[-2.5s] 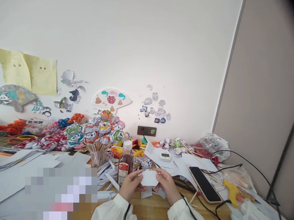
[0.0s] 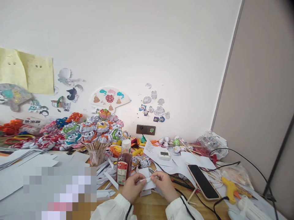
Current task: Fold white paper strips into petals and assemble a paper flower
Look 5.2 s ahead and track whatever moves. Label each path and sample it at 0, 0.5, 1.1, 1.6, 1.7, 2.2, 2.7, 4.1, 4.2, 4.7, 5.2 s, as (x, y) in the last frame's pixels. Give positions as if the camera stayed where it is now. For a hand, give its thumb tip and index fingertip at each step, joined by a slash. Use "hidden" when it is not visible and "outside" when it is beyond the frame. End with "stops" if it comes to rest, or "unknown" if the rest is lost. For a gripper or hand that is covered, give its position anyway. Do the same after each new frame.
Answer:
folded white paper strip: (148, 182) (148, 184) (148, 185) (149, 185) (149, 186) (149, 184) (149, 184) (144, 177) (142, 178) (145, 176) (146, 175)
left hand: (149, 180)/(146, 182) (147, 182)/(146, 184) (148, 183)/(146, 187) (146, 182)/(144, 188) (146, 182)/(144, 188) (147, 182)/(144, 186) (148, 182)/(146, 186) (147, 182)/(146, 178) (147, 181)/(145, 176) (145, 174)/(143, 177) (143, 173)/(142, 177)
right hand: (150, 177)/(150, 180) (150, 178)/(149, 181) (149, 182)/(148, 184) (150, 177)/(151, 182) (151, 177)/(152, 181) (151, 176)/(152, 181) (153, 175)/(153, 180) (152, 175)/(148, 178) (147, 184)/(146, 183) (152, 175)/(152, 179) (153, 175)/(152, 177)

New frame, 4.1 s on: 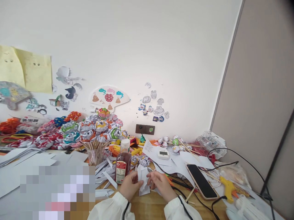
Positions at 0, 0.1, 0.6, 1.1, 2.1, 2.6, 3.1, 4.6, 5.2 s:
folded white paper strip: (143, 177) (141, 177) (144, 175) (145, 174) (146, 175) (146, 176) (145, 181) stops
left hand: (146, 181)/(145, 177) (146, 180)/(144, 175) (144, 173)/(143, 177) (142, 172)/(141, 176) (142, 173)/(141, 169) (143, 172)/(141, 173) (145, 175)/(144, 179) (146, 179)/(144, 181) (144, 177)/(143, 178)
right hand: (152, 174)/(147, 177) (146, 183)/(145, 183) (151, 175)/(151, 178) (152, 174)/(152, 176) (153, 173)/(149, 170) (153, 174)/(149, 174) (150, 178)/(146, 175) (150, 177)/(149, 181) (150, 178)/(150, 179)

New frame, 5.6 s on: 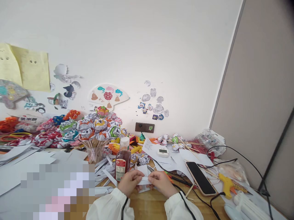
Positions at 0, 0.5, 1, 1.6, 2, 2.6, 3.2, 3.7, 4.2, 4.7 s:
left hand: (145, 176)/(143, 177) (147, 181)/(144, 183) (147, 180)/(143, 184) (144, 179)/(144, 185) (143, 178)/(145, 174) (145, 177)/(143, 179) (144, 181)/(143, 179) (144, 178)/(143, 179) (145, 181)/(141, 181) (143, 177)/(140, 179)

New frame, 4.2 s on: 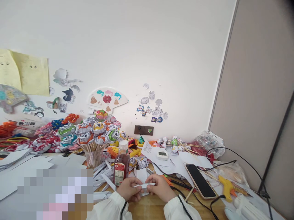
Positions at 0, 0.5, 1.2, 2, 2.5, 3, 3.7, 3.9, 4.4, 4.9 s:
left hand: (144, 185)/(141, 185) (142, 181)/(139, 183) (142, 176)/(140, 183) (143, 179)/(140, 184) (145, 181)/(141, 186) (147, 184)/(142, 189) (147, 184)/(143, 188) (145, 180)/(142, 185) (143, 178)/(141, 183) (143, 178)/(141, 179)
right hand: (148, 187)/(146, 183) (148, 186)/(147, 182) (148, 184)/(148, 182) (148, 180)/(148, 181) (147, 180)/(147, 186) (145, 184)/(147, 188) (146, 185)/(145, 188) (146, 184)/(146, 188) (149, 182)/(147, 183) (149, 181)/(148, 183)

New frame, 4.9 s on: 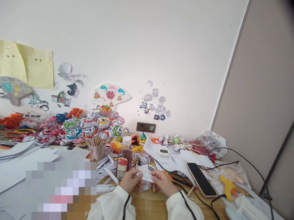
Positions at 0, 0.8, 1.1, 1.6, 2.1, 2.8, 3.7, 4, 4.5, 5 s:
left hand: (145, 174)/(143, 175) (145, 174)/(144, 174) (143, 172)/(144, 173) (145, 174)/(143, 171) (142, 171)/(142, 173) (141, 169)/(141, 173) (143, 171)/(141, 174) (145, 171)/(144, 177) (146, 172)/(147, 184) (147, 173)/(146, 188)
right hand: (152, 176)/(150, 178) (150, 178)/(148, 177) (150, 177)/(148, 177) (151, 175)/(150, 174) (149, 178)/(150, 175) (149, 179)/(149, 177) (149, 176)/(150, 182) (148, 177)/(150, 184) (150, 174)/(149, 185) (150, 176)/(148, 190)

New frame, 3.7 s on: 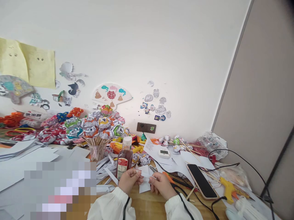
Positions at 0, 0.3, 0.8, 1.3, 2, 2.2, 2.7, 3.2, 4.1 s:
left hand: (143, 172)/(141, 175) (145, 172)/(144, 178) (146, 173)/(147, 185) (147, 174)/(146, 189) (147, 174)/(145, 191) (149, 176)/(146, 192) (142, 169)/(144, 189) (135, 165)/(142, 181) (139, 164)/(141, 173)
right hand: (150, 177)/(150, 183) (148, 178)/(150, 185) (151, 175)/(149, 186) (150, 177)/(148, 191) (150, 178)/(149, 194) (149, 179)/(148, 195) (148, 180)/(147, 196) (148, 180)/(147, 197) (150, 176)/(144, 193)

